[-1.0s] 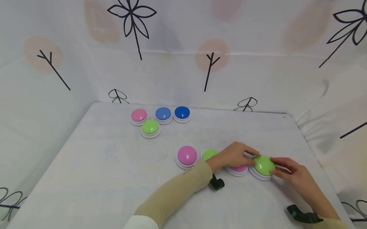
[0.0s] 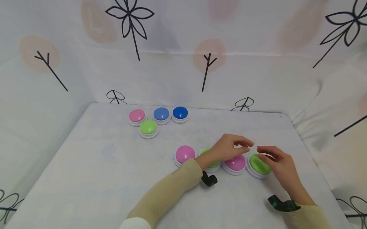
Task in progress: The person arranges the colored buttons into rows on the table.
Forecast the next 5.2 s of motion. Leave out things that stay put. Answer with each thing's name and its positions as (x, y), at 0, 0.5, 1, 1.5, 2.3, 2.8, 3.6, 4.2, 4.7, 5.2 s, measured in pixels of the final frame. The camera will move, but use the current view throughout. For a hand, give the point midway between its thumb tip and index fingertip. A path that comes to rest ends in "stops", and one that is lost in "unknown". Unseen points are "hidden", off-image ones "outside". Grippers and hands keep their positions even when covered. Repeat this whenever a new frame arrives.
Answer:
left hand: (257, 147) (236, 142) (200, 131) (168, 128) (149, 122) (149, 122) (153, 126) (154, 130) (153, 129) (154, 132)
right hand: (264, 152) (244, 147) (219, 137) (197, 129) (169, 123) (163, 124) (160, 129) stops

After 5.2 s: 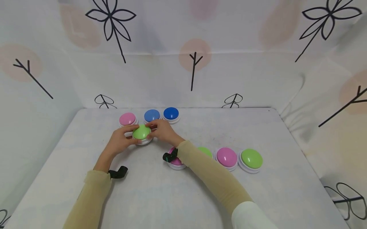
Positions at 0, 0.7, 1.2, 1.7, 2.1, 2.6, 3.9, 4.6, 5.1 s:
green button with white base: (142, 134) (147, 134) (158, 137) (169, 145) (175, 154) (179, 168) (177, 184) stops
left hand: (145, 134) (150, 134) (159, 138) (168, 145) (175, 154) (178, 166) (178, 180) (176, 165) (169, 135)
right hand: (150, 131) (156, 131) (168, 134) (180, 142) (186, 152) (190, 167) (186, 183) (187, 164) (186, 131)

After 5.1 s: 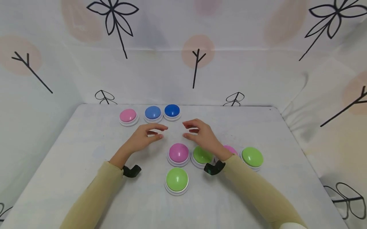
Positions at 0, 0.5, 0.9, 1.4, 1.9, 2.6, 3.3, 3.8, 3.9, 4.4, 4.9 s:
dark blue button with white base: (172, 112) (172, 112) (172, 112) (172, 112) (173, 112) (172, 113) (172, 110) (173, 112) (174, 113) (179, 121) (188, 131)
left hand: (170, 132) (164, 112) (169, 109) (173, 110) (175, 111) (175, 113) (174, 110) (175, 111) (176, 112) (181, 120) (189, 130)
right hand: (188, 129) (179, 112) (178, 110) (178, 110) (180, 111) (180, 112) (179, 109) (181, 110) (181, 111) (188, 119) (198, 130)

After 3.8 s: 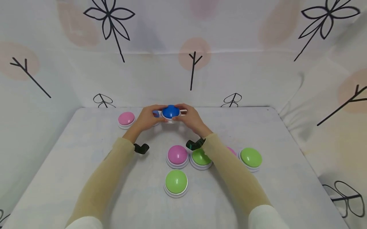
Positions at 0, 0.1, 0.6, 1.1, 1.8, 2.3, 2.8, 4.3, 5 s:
dark blue button with white base: (171, 114) (172, 114) (176, 123) (185, 133) (195, 151) (201, 166) (204, 176) (203, 183) (203, 183)
left hand: (173, 113) (173, 114) (178, 122) (187, 132) (196, 150) (201, 164) (204, 173) (203, 172) (175, 138)
right hand: (179, 112) (179, 113) (186, 121) (196, 131) (205, 152) (211, 166) (214, 177) (214, 175) (196, 138)

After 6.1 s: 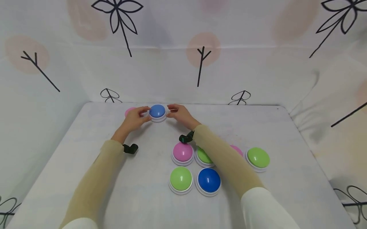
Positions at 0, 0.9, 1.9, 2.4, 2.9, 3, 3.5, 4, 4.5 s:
light blue button with white base: (158, 113) (158, 113) (162, 114) (162, 111) (164, 107) (165, 107) (175, 110) (189, 120) (205, 131)
left hand: (156, 113) (157, 112) (162, 111) (161, 109) (163, 107) (165, 107) (175, 109) (190, 118) (204, 129)
right hand: (171, 111) (169, 113) (172, 113) (172, 110) (175, 107) (176, 107) (186, 109) (202, 119) (218, 130)

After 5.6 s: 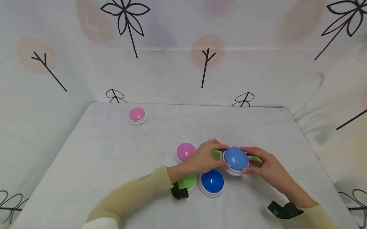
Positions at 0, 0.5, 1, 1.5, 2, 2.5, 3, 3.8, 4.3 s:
light blue button with white base: (235, 160) (243, 176) (240, 184) stops
left hand: (236, 158) (244, 173) (241, 180) (241, 181) (239, 173) (217, 148) (175, 126) (131, 110) (136, 115)
right hand: (246, 159) (254, 175) (252, 183) (251, 186) (251, 177) (231, 155) (203, 135) (161, 114) (149, 116)

